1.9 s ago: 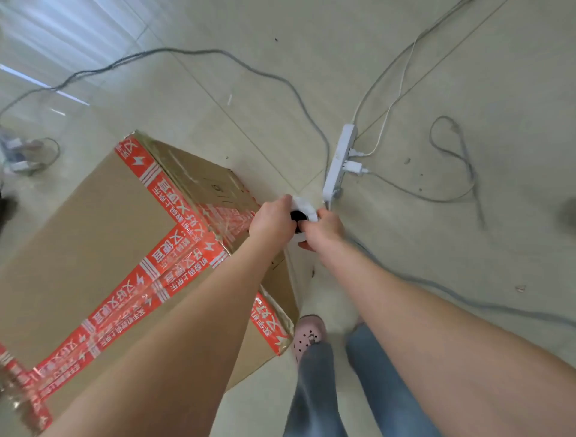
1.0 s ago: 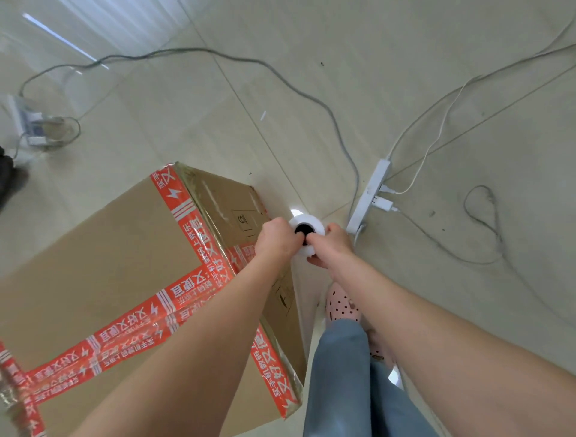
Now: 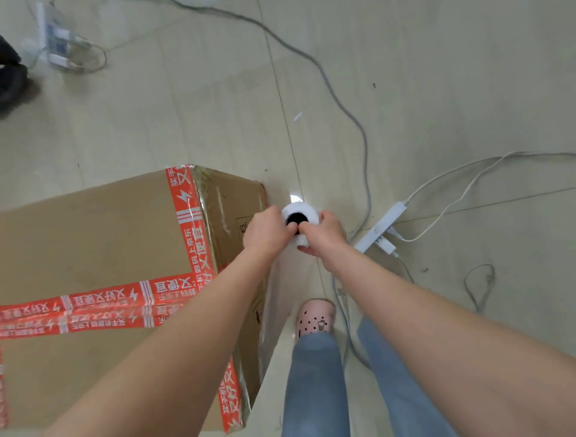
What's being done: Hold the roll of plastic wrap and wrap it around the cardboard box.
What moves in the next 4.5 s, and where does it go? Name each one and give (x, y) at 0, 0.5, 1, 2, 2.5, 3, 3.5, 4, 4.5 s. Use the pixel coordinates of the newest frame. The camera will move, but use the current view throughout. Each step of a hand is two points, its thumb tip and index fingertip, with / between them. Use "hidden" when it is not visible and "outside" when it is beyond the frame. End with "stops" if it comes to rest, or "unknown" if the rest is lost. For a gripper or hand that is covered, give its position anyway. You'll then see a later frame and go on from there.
roll of clear plastic wrap: (300, 222) (288, 182) (290, 182) (247, 136) (223, 124) (193, 111) (180, 97) (146, 93) (144, 94)
left hand: (288, 222)/(281, 224) (275, 187)/(272, 196) (277, 176)/(283, 156) (231, 135)/(231, 138) (210, 126)/(208, 132) (186, 120)/(193, 124) (167, 101)/(177, 97) (150, 107)/(154, 109) (131, 103)/(130, 102)
right hand: (299, 228)/(306, 219) (294, 185)/(302, 167) (293, 188)/(286, 177) (249, 134)/(255, 124) (226, 124)/(242, 107) (192, 101)/(195, 88) (177, 91)/(183, 90) (150, 92)/(154, 92) (146, 90)/(152, 95)

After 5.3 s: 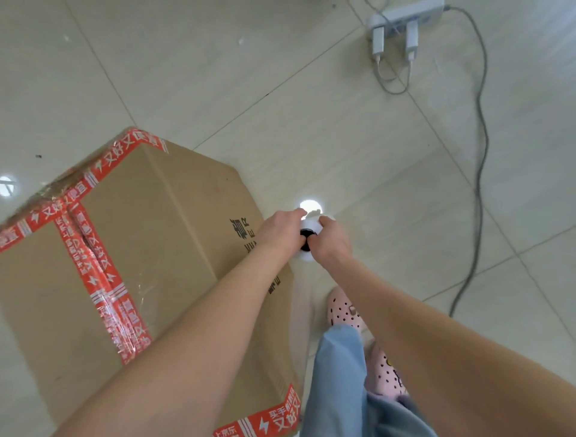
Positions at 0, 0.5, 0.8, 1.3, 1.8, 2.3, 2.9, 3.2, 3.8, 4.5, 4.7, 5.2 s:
roll of clear plastic wrap: (309, 237) (290, 217) (273, 197) (259, 177) (251, 164) (218, 137) (211, 125) (189, 118) (172, 112) (137, 106) (121, 109) (116, 109)
left hand: (300, 231)/(302, 209) (277, 215)/(282, 220) (265, 205)/(269, 209) (249, 182)/(254, 187) (239, 159)/(240, 156) (209, 140)/(212, 151) (191, 119)/(195, 119) (172, 118)/(172, 123) (163, 118)/(165, 122) (131, 117)/(134, 119) (119, 118)/(126, 123) (108, 113)/(100, 115)
right hand: (316, 235)/(315, 226) (295, 209)/(292, 194) (275, 199)/(288, 185) (265, 170)/(261, 159) (257, 161)/(252, 165) (221, 130)/(228, 117) (210, 119)/(216, 110) (188, 112)/(204, 103) (167, 104)/(173, 101) (130, 100)/(136, 102) (114, 100)/(116, 95) (111, 99)/(114, 105)

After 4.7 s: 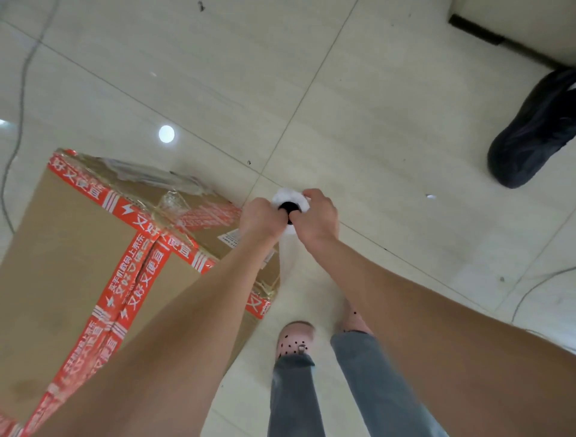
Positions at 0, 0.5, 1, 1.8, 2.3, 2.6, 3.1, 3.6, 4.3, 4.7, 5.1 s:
roll of clear plastic wrap: (290, 210) (287, 199) (263, 176) (217, 150) (214, 143) (189, 118) (189, 122) (150, 120) (127, 113) (105, 128) (106, 125)
left hand: (280, 209)/(278, 221) (278, 197)/(273, 173) (252, 176)/(254, 181) (209, 155)/(208, 159) (199, 139)/(211, 138) (180, 126)/(184, 135) (171, 116)/(180, 113) (142, 124)/(149, 130) (113, 119)/(117, 122) (101, 138)/(89, 139) (90, 123)/(91, 121)
right hand: (294, 209)/(302, 191) (293, 202)/(291, 186) (269, 167)/(269, 150) (219, 143)/(229, 129) (209, 136)/(216, 128) (188, 108)/(184, 100) (185, 118)/(187, 113) (147, 114)/(155, 116) (119, 103)/(125, 100) (95, 122)/(124, 113) (100, 121)/(118, 113)

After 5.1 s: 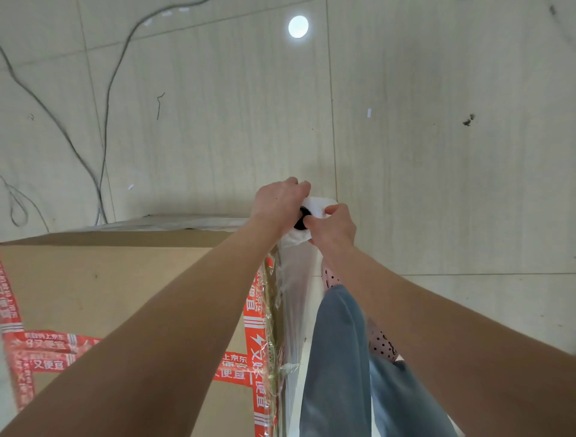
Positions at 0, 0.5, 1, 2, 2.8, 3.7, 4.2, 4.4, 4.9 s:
roll of clear plastic wrap: (306, 217) (283, 183) (279, 177) (221, 149) (177, 149) (141, 140) (98, 158) (98, 155) (77, 155)
left hand: (298, 206)/(299, 193) (273, 181)/(266, 186) (269, 169)/(272, 159) (203, 155)/(212, 153) (172, 152)/(175, 157) (127, 147)/(136, 142) (99, 164)/(105, 172) (93, 162)/(103, 169) (69, 166)/(73, 168)
right hand: (308, 217)/(324, 211) (289, 182)/(307, 169) (285, 175)/(285, 165) (220, 143)/(222, 144) (173, 141)/(180, 135) (138, 137)/(138, 139) (91, 148)/(103, 148) (96, 145)/(98, 147) (72, 147)/(78, 151)

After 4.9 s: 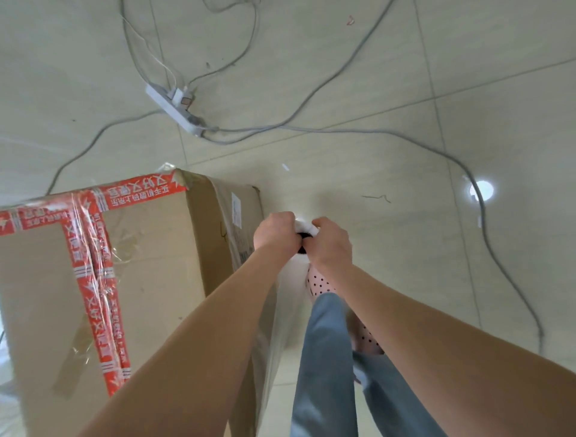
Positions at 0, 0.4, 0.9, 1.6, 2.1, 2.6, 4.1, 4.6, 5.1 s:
roll of clear plastic wrap: (304, 238) (274, 210) (270, 187) (273, 161) (249, 138) (217, 119) (156, 112) (149, 116) (119, 110)
left hand: (291, 231)/(289, 231) (266, 213)/(260, 222) (258, 180)/(258, 181) (257, 158)/(262, 160) (239, 138)/(234, 141) (210, 124)/(207, 130) (148, 118)/(150, 122) (136, 114)/(146, 104) (116, 115)/(118, 121)
right hand: (311, 238)/(308, 229) (276, 215)/(290, 201) (277, 182)/(274, 173) (274, 162)/(272, 160) (245, 139)/(260, 131) (217, 109)/(226, 104) (154, 102)/(153, 103) (141, 110)/(147, 111) (112, 100)/(125, 95)

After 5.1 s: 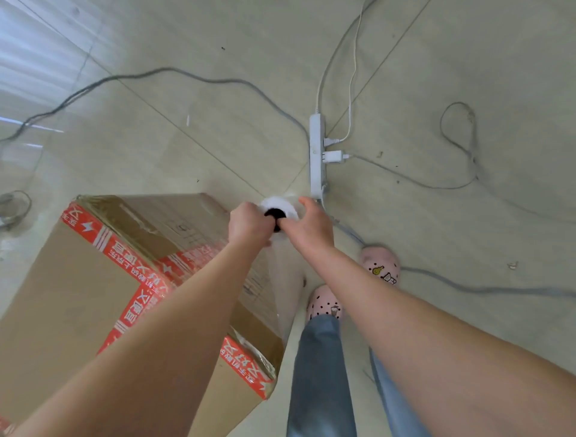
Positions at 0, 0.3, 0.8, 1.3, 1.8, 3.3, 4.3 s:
roll of clear plastic wrap: (278, 218) (270, 209) (261, 200) (220, 185) (186, 166) (145, 146) (85, 154)
left hand: (271, 216)/(267, 224) (259, 205)/(257, 192) (246, 199)/(249, 202) (210, 187)/(217, 184) (181, 170)/(185, 181) (129, 150)/(132, 153) (79, 163)/(76, 167)
right hand: (282, 218)/(295, 200) (274, 213)/(279, 203) (265, 199)/(256, 194) (220, 186)/(224, 183) (182, 164)/(195, 151) (144, 136)/(140, 132) (79, 141)/(81, 139)

